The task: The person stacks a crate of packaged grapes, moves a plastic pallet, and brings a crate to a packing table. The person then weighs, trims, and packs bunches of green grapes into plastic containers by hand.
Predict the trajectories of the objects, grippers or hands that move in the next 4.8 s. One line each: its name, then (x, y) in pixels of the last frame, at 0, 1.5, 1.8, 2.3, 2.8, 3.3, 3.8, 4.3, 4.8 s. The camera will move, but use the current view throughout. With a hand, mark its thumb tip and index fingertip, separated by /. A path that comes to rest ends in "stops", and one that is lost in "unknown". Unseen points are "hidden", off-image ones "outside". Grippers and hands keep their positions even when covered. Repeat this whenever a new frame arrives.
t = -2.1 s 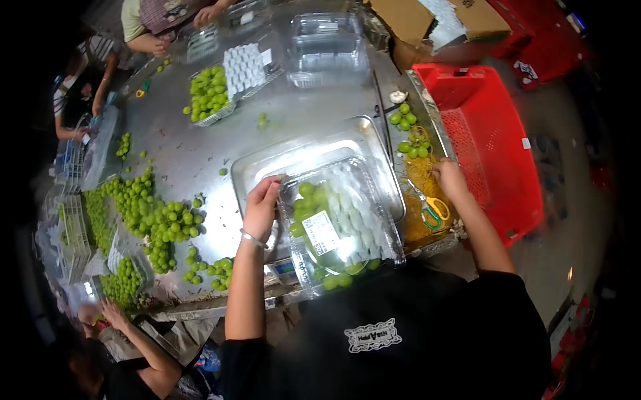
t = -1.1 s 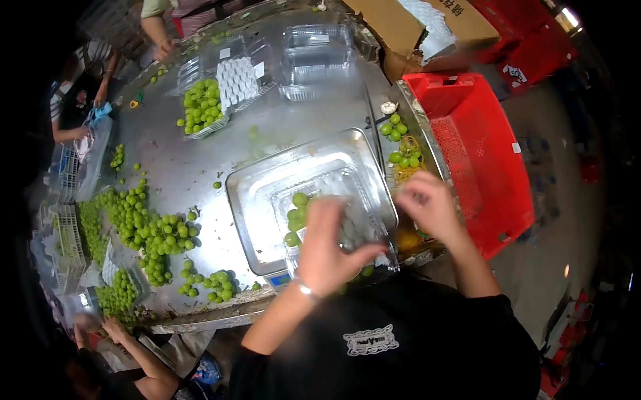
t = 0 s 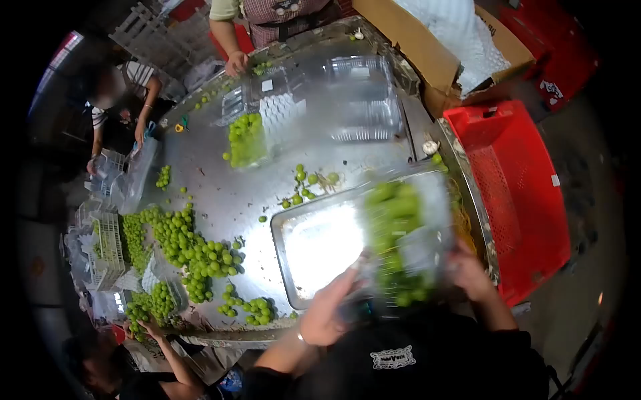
clear clamshell box of green grapes: (403, 242) (492, 169) stops
clear clamshell box of green grapes: (256, 133) (249, 176) (286, 214) (338, 248) (338, 248) (338, 251) (338, 249) (341, 253) (340, 255)
left hand: (352, 305)/(358, 260) (230, 217)/(234, 216) (274, 269)/(272, 271) (219, 329)/(231, 328) (227, 336)/(237, 334) (282, 296)/(283, 277) (271, 280)/(281, 266) (301, 302)/(292, 284) (292, 294)/(290, 285)
right hand: (447, 253)/(439, 239) (444, 200)/(438, 185) (359, 196)/(344, 191) (481, 240)/(468, 228) (456, 263)/(457, 249) (366, 276)/(370, 224) (391, 268)/(381, 244) (394, 285)/(391, 268) (398, 274)/(397, 271)

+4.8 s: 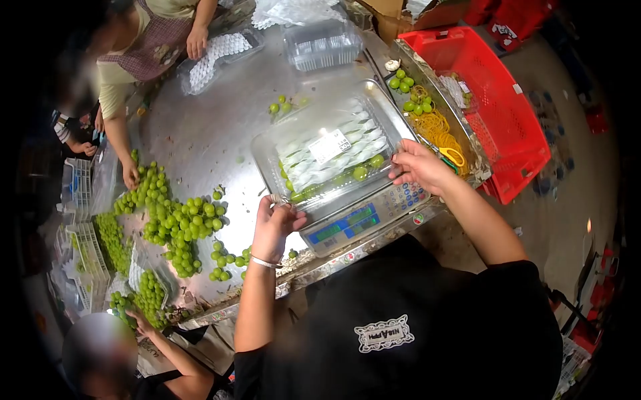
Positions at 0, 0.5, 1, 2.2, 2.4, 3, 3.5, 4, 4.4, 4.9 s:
clear clamshell box of green grapes: (330, 155) (328, 147) (329, 200) (377, 171) (377, 171) (489, 90) (439, 84) (448, 75) stops
clear plastic clamshell box: hidden hidden hidden hidden hidden hidden hidden (329, 46) (318, 50) (351, 112)
yellow rubber band: hidden hidden hidden (404, 130) (350, 130) hidden hidden hidden hidden hidden
left hand: (289, 206)/(285, 199) (294, 201)/(294, 194) (268, 178)/(275, 175) (397, 135)/(388, 124) (289, 153)/(294, 164) (371, 111)/(353, 97) (324, 54)/(320, 42) (320, 59)/(319, 57) (302, 48)/(303, 46) (340, 122)/(345, 108)
right hand: (397, 155)/(394, 155) (394, 161)/(395, 168) (437, 140)/(436, 133) (416, 125)/(416, 130) (406, 119)/(414, 125) (508, 114)/(494, 102) (444, 102)/(444, 90) (370, 10)/outside outside (469, 30)/(462, 21)

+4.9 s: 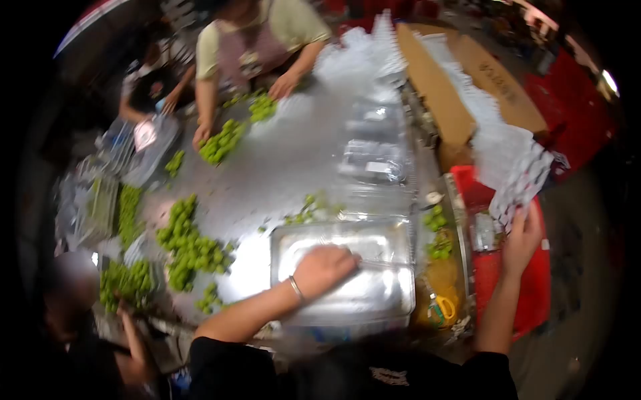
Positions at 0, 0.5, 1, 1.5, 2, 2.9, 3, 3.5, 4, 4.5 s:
clear plastic clamshell box: (369, 245) (339, 270) (343, 274) stops
white foam net sheet: (513, 168) (331, 263) (324, 268) (345, 233) stops
bunch of green grapes: (210, 255) (210, 255) (207, 273) (323, 292) (330, 283) (322, 287) stops
bunch of green grapes: hidden (176, 275) (176, 275) (176, 275) (176, 275) (176, 275) (176, 275) (181, 273) (203, 307) (376, 325)
left hand: (347, 264)/(356, 255) (236, 284)/(230, 274) (189, 279)/(189, 275) (275, 291)/(270, 289) (303, 308)/(301, 300) (207, 263)/(203, 253) (214, 267)/(208, 257) (187, 263)/(183, 260) (187, 303)/(185, 307) (289, 310)/(295, 297)
right hand: (510, 213)/(509, 199) (325, 326)/(323, 317) (296, 327)/(293, 309) (347, 271)/(308, 278) (348, 291)/(356, 268) (392, 310)/(388, 297) (392, 312)/(388, 300) (378, 314)/(374, 303) (306, 339)/(302, 311) (390, 337)/(377, 308)

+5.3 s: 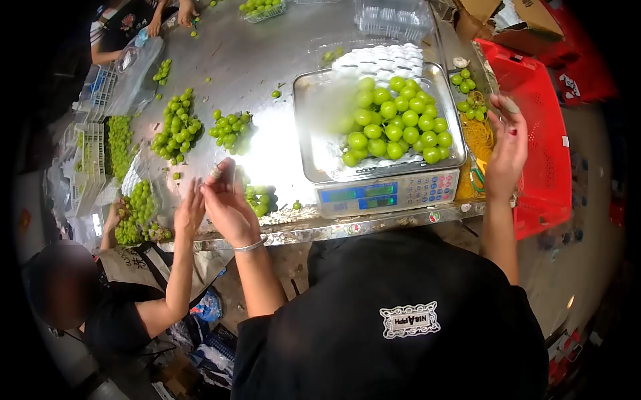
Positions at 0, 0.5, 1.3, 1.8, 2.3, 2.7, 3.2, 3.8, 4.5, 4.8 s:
bunch of green grapes: (366, 125) (366, 125) (370, 119) (364, 113) (360, 110) (363, 110) (356, 113) (358, 117) (363, 124) (363, 124)
yellow and green scissors: (477, 175) (495, 180) (509, 185) (391, 142) (395, 146) (413, 145) (391, 132) (407, 144) (475, 162) (475, 162)
small sprig of green grapes: hidden (338, 125) (340, 118) (335, 104) (329, 97) (262, 183) (250, 145) (250, 145) (250, 145) hidden
left hand: (205, 185)/(221, 168) (239, 170)/(256, 157) (348, 130)/(349, 108) (339, 111)/(330, 89) (310, 105)/(305, 94) (254, 158)/(250, 153) (347, 90)/(350, 74) (350, 87)/(350, 79) (278, 149)/(281, 129) (330, 115)/(324, 94)
right hand: (516, 127)/(506, 100) (484, 138)/(482, 124) (499, 180)/(498, 169) (402, 117)/(377, 146) (402, 122)/(381, 151) (432, 119)/(395, 152) (407, 106)/(373, 129) (429, 115)/(400, 132) (493, 122)/(490, 114) (422, 43)/(417, 43)

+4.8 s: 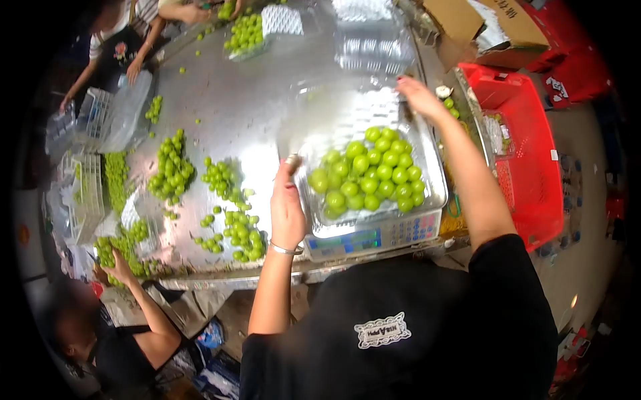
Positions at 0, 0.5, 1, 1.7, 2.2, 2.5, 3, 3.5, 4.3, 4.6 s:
clear plastic clamshell box: (366, 168) (378, 164) (369, 172) (369, 168) (327, 188) (379, 207) (429, 184) (394, 198) (515, 179) (508, 176)
white foam net sheet: (366, 112) (364, 128) (362, 146) (362, 144) (346, 184) (391, 199) (443, 165) (412, 192) (509, 154) (527, 147)
yellow rubber band: hidden hidden hidden hidden hidden (476, 184) (448, 217) hidden hidden hidden
left hand: (307, 182)/(302, 156) (325, 109)/(328, 101) (384, 123)/(381, 108) (374, 125)/(371, 109) (299, 140)/(308, 136) (326, 150)/(337, 149) (433, 206)/(432, 199) (346, 231)/(348, 218) (371, 85)/(368, 74) (363, 75)/(361, 67)
right hand: (401, 83)/(396, 81) (415, 133)/(401, 110) (420, 193)/(419, 187) (400, 210)/(395, 216) (465, 200)/(465, 201) (475, 194)/(474, 195) (471, 215)/(465, 218) (434, 210)/(432, 194) (510, 157)/(510, 152) (404, 20)/(405, 8)

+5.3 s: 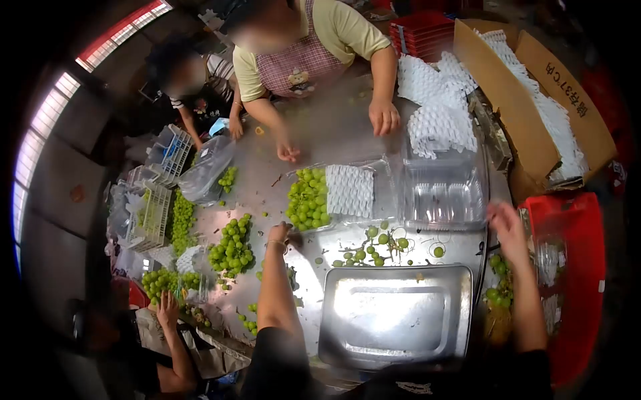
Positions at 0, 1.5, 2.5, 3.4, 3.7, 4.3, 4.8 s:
clear clamshell box of green grapes: (322, 196) (393, 323) (393, 323) (393, 323) (393, 323) (393, 323) (395, 317)
small sprig of green grapes: hidden hidden (274, 347) (275, 331) (352, 339) hidden hidden
left hand: (277, 223)/(273, 224) (224, 361)/(228, 358) (291, 354)/(294, 348) (267, 331)/(267, 331) (342, 347)/(343, 344) (287, 343)/(300, 339) (335, 361)/(335, 349)
right hand: (493, 216)/(493, 201) (542, 345)/(538, 333) (480, 352)/(492, 335) (485, 362)/(499, 346) (477, 368)/(493, 353) (457, 236)/(442, 233) (444, 364)/(440, 360)

